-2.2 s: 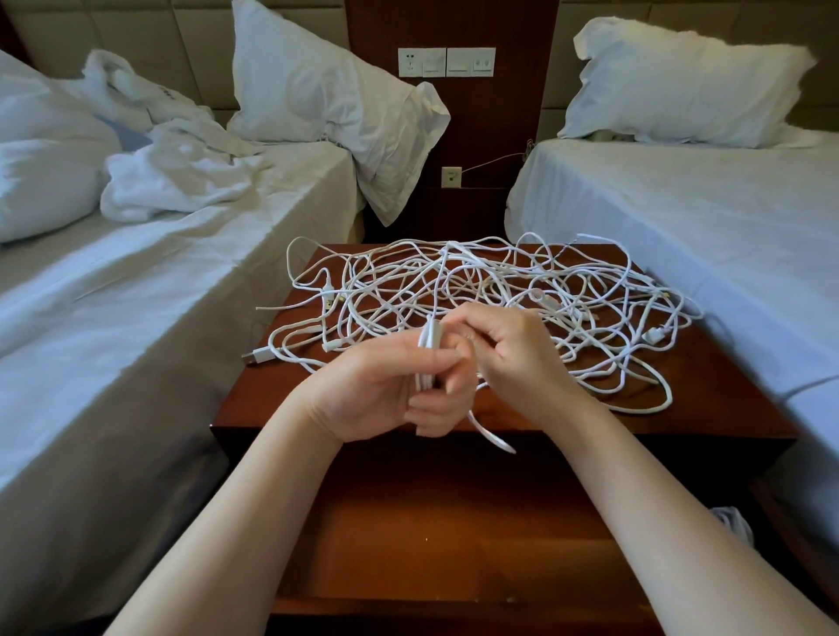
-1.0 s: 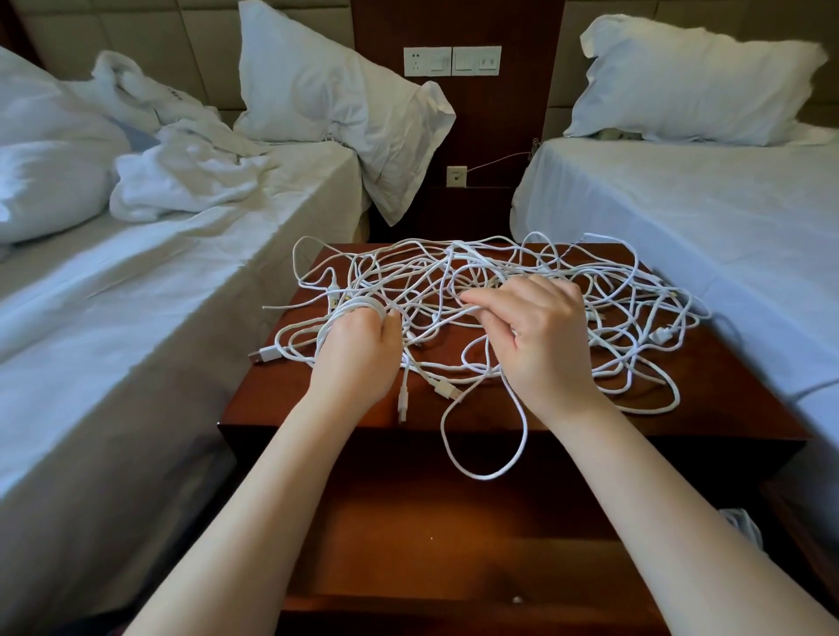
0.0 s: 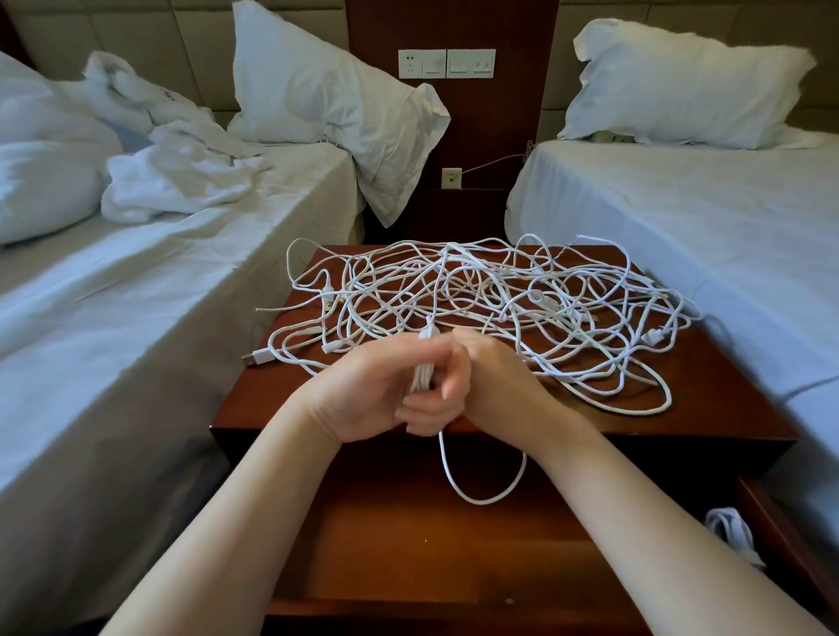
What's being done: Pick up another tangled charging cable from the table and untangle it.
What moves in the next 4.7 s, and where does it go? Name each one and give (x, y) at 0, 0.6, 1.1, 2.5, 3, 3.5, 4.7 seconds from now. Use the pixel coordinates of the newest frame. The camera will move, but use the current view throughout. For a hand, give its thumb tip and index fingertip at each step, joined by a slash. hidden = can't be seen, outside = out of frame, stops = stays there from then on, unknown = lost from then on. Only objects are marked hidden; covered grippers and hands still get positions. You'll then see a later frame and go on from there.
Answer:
white charging cable: (425, 365) (359, 304) (294, 289) (434, 354) (362, 321) (315, 289) (419, 353)
left hand: (470, 341)/(455, 397) (358, 268)/(379, 271) (320, 265)/(335, 298) (464, 371)/(459, 400) (356, 273)/(367, 289) (338, 279)/(361, 306) (439, 373)/(431, 394)
right hand: (438, 364)/(437, 376) (410, 367)/(404, 375) (455, 318)/(461, 342) (442, 357)/(440, 375) (406, 375)/(410, 385) (424, 356)/(441, 368) (438, 341)/(416, 331)

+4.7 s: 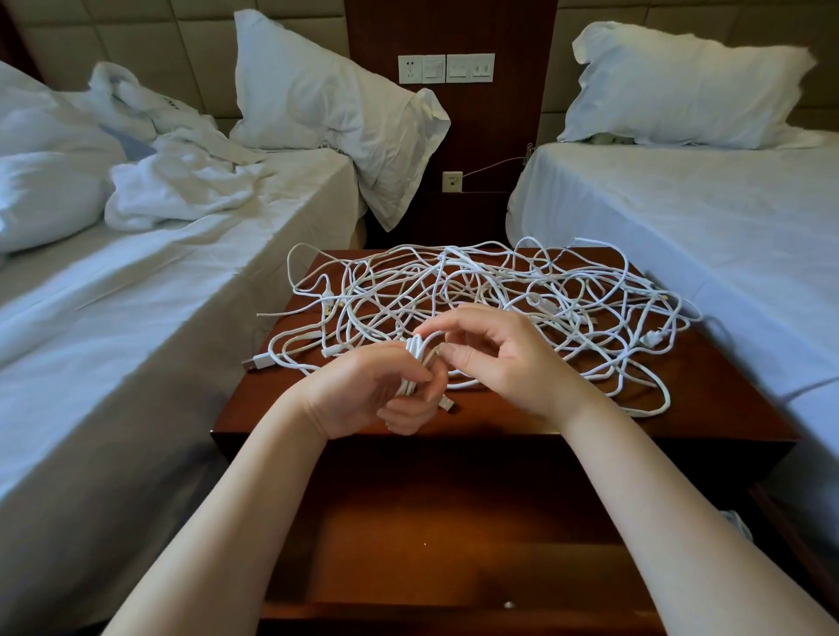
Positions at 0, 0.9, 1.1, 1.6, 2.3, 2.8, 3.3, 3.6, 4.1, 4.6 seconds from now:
white charging cable: (416, 357) (415, 372) (425, 375) (435, 346) (453, 345) (409, 321) (423, 313) (400, 298) (453, 346) (491, 405)
left hand: (436, 377)/(428, 398) (419, 307)/(412, 363) (412, 315)/(409, 349) (420, 290)/(432, 310) (440, 322)/(440, 357) (382, 306)/(390, 336) (394, 292)/(414, 323) (358, 286)/(379, 308) (432, 305)/(450, 337) (501, 381)/(485, 417)
right hand: (435, 345)/(412, 335) (428, 344)/(433, 358) (421, 335)/(439, 357) (457, 300)/(471, 339) (498, 280)/(501, 313) (436, 323)/(448, 354) (457, 309)/(467, 341) (433, 327)/(443, 362) (449, 316)/(453, 344) (482, 296)/(502, 331)

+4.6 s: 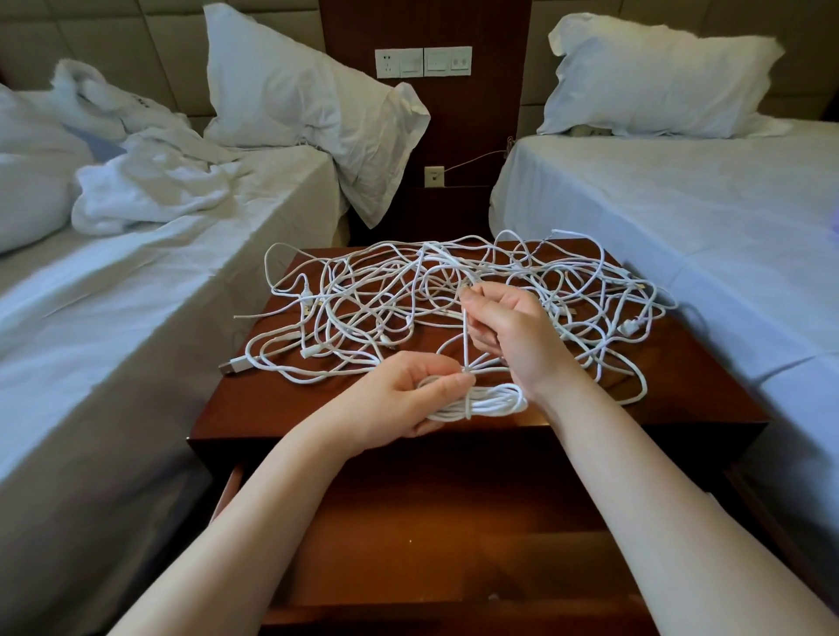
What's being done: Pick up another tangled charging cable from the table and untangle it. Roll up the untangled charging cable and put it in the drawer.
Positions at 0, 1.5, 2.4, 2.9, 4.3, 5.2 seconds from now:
white charging cable: (469, 400) (436, 343) (403, 344) (427, 350) (415, 360) (433, 365)
left hand: (478, 375)/(463, 412) (422, 299)/(416, 336) (394, 320)/(381, 345) (405, 320)/(402, 350) (395, 332)/(391, 358) (420, 351)/(411, 382)
right hand: (459, 291)/(479, 326) (427, 326)/(431, 352) (405, 321)/(421, 353) (418, 388)/(420, 394) (434, 379)/(440, 400) (441, 370)/(444, 316)

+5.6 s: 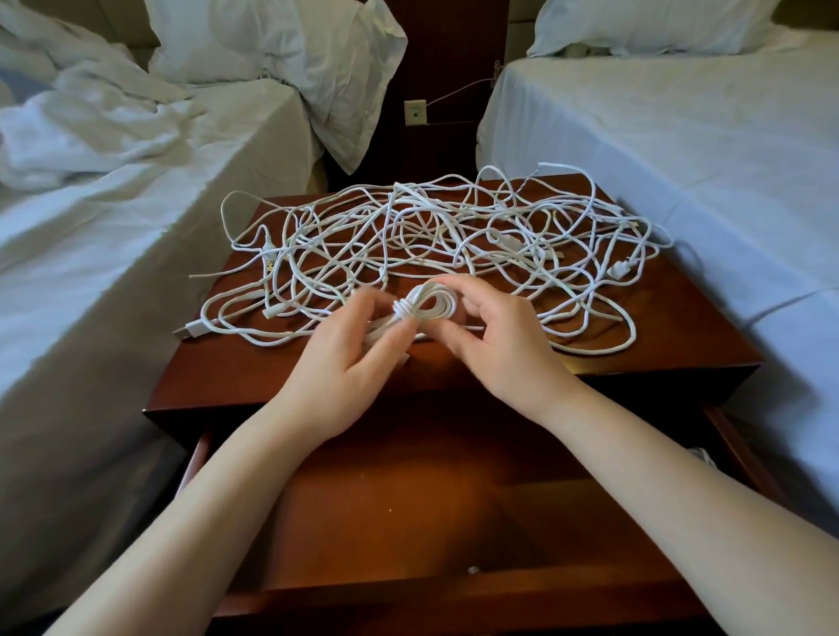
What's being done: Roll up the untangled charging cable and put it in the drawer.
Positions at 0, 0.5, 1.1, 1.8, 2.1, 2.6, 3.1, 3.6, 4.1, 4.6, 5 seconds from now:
white charging cable: (414, 307) (414, 310) (419, 329) (421, 336) (423, 338) (411, 320) (421, 337) (417, 331) (416, 333) (419, 334) (485, 384)
left hand: (416, 308)/(410, 322) (405, 315)/(411, 320) (420, 330)/(420, 321) (430, 334)/(429, 331) (434, 339)/(431, 333) (416, 313)/(417, 335) (426, 333)/(430, 343) (419, 321)/(424, 337) (416, 329)/(423, 342) (420, 336)/(407, 301) (473, 393)/(481, 379)
right hand: (417, 316)/(418, 278) (417, 324)/(427, 281) (433, 302)/(432, 310) (435, 293)/(431, 303) (435, 296)/(429, 304) (433, 301)/(433, 307) (432, 312)/(430, 310) (428, 323)/(427, 320) (430, 320)/(438, 320) (435, 321)/(425, 316) (496, 367)/(494, 363)

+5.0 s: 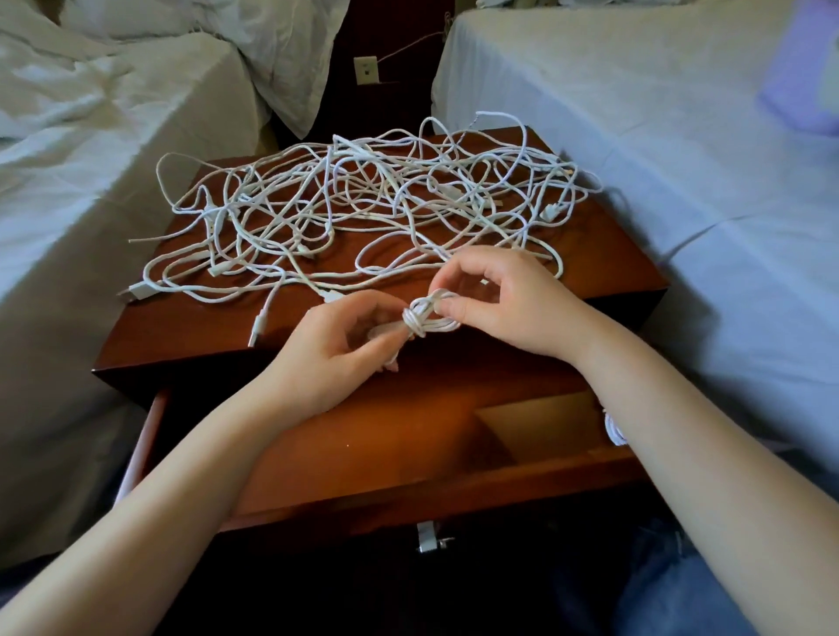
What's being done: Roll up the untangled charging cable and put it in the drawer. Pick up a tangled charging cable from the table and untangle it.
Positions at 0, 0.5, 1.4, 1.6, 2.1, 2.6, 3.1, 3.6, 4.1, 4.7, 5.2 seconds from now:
white charging cable: (419, 316) (515, 396) (586, 407) (588, 408) (587, 406) (587, 406) (587, 406) (587, 406) (348, 248) (357, 259) (271, 225)
left hand: (409, 326)/(418, 314) (523, 386)/(517, 402) (598, 391)/(567, 408) (601, 388)/(558, 410) (569, 371)/(545, 386) (364, 261)/(363, 295) (270, 197)/(284, 206) (322, 249)/(318, 229) (317, 237)/(329, 238) (322, 242)/(329, 242) (246, 208)/(252, 250)
right hand: (431, 302)/(429, 299) (511, 361)/(497, 356) (566, 334)/(547, 331) (564, 334)/(546, 332) (552, 329)/(537, 328) (410, 259)/(398, 259) (344, 238)/(332, 233) (380, 240)/(368, 215) (340, 229)/(335, 212) (348, 229)/(345, 228) (391, 199)/(394, 208)

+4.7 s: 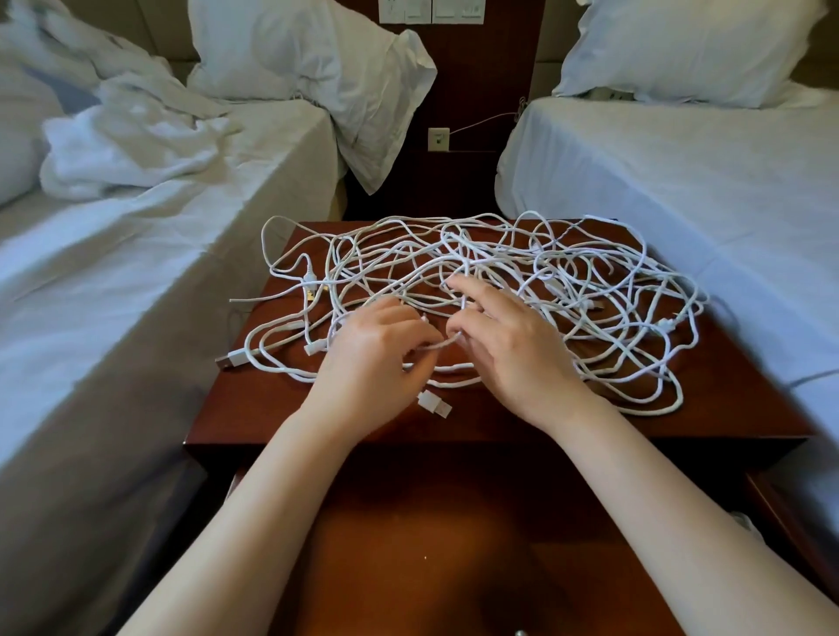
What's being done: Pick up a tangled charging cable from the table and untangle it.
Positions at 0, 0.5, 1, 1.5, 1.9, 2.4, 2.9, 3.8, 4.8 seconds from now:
white charging cable: (443, 342) (365, 301) (423, 321) (430, 297) (457, 301) (498, 340) (399, 297) (423, 330) (437, 345)
left hand: (432, 339)/(438, 340) (357, 293)/(359, 337) (411, 314)/(401, 350) (418, 301)/(424, 336) (444, 298)/(451, 334) (511, 373)/(502, 423) (420, 295)/(421, 334) (363, 285)/(360, 317) (478, 332)/(473, 382)
right hand: (457, 326)/(450, 322) (502, 299)/(500, 306) (467, 311)/(464, 319) (506, 303)/(517, 259) (489, 293)/(488, 302) (522, 275)/(514, 288) (422, 368)/(426, 380) (458, 315)/(475, 320) (448, 370)/(438, 382)

